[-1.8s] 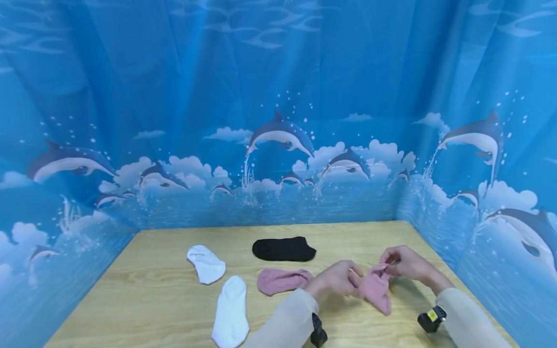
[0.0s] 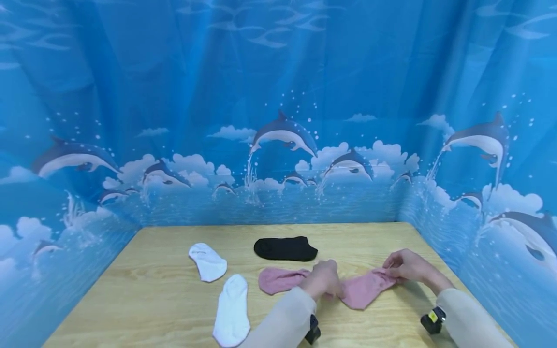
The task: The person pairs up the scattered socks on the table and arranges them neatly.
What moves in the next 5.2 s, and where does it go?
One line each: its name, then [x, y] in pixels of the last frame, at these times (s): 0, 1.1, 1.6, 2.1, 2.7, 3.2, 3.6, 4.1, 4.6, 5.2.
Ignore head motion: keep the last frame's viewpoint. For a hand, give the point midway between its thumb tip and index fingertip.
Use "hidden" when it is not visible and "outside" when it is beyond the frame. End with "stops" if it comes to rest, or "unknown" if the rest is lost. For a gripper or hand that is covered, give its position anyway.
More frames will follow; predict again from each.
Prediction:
pink sock: [366, 288] [361, 273] [352, 266] [336, 261] [318, 265] [310, 268] [302, 267] [298, 268] stops
left hand: [339, 288] [340, 268] [330, 261] [312, 256] [295, 260] [285, 260] [281, 261] [275, 260] stops
right hand: [386, 272] [386, 267] [376, 261] [363, 257] [348, 263] [339, 265] [330, 263] [325, 261] stops

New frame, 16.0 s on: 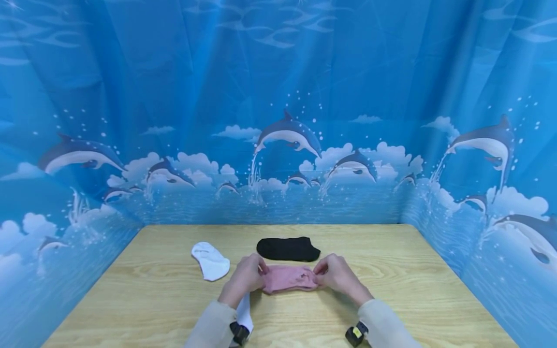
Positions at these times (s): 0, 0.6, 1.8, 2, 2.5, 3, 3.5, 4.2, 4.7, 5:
left hand: [264, 279] [264, 279] [262, 265] [256, 264] [243, 276] [241, 282] [252, 282] [268, 288] [243, 295] [236, 301]
right hand: [313, 280] [315, 281] [316, 261] [310, 264] [296, 281] [294, 285] [289, 290] [288, 289] [284, 290] [278, 291]

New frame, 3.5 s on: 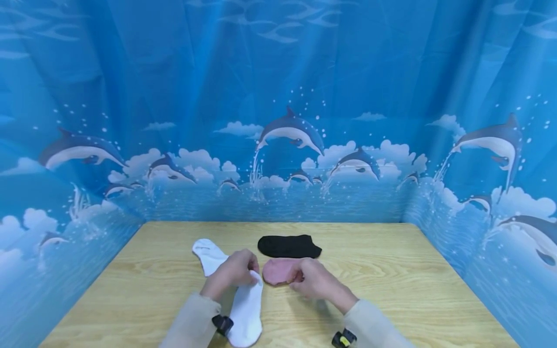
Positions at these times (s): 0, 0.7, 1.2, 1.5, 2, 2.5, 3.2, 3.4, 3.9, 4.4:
white sock: [246, 309] [253, 313] [252, 314] [252, 314] [255, 314] [254, 312] [259, 304] [263, 300] [263, 294] [267, 294]
left hand: [253, 280] [269, 286] [244, 293] [237, 299] [243, 321] [240, 328] [240, 318] [242, 310] [245, 290] [243, 286]
right hand: [290, 288] [289, 288] [285, 289] [279, 289] [279, 295] [281, 297] [288, 287] [288, 287] [292, 287] [295, 286]

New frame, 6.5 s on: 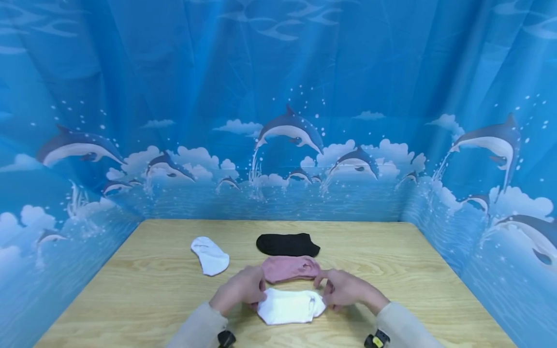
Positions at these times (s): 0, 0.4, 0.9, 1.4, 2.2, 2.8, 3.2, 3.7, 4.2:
left hand: [262, 298] [261, 299] [260, 299] [258, 299] [269, 294] [276, 305] [274, 289] [273, 267] [272, 270]
right hand: [318, 296] [315, 289] [310, 286] [309, 294] [316, 291] [309, 304] [308, 285] [301, 264] [303, 272]

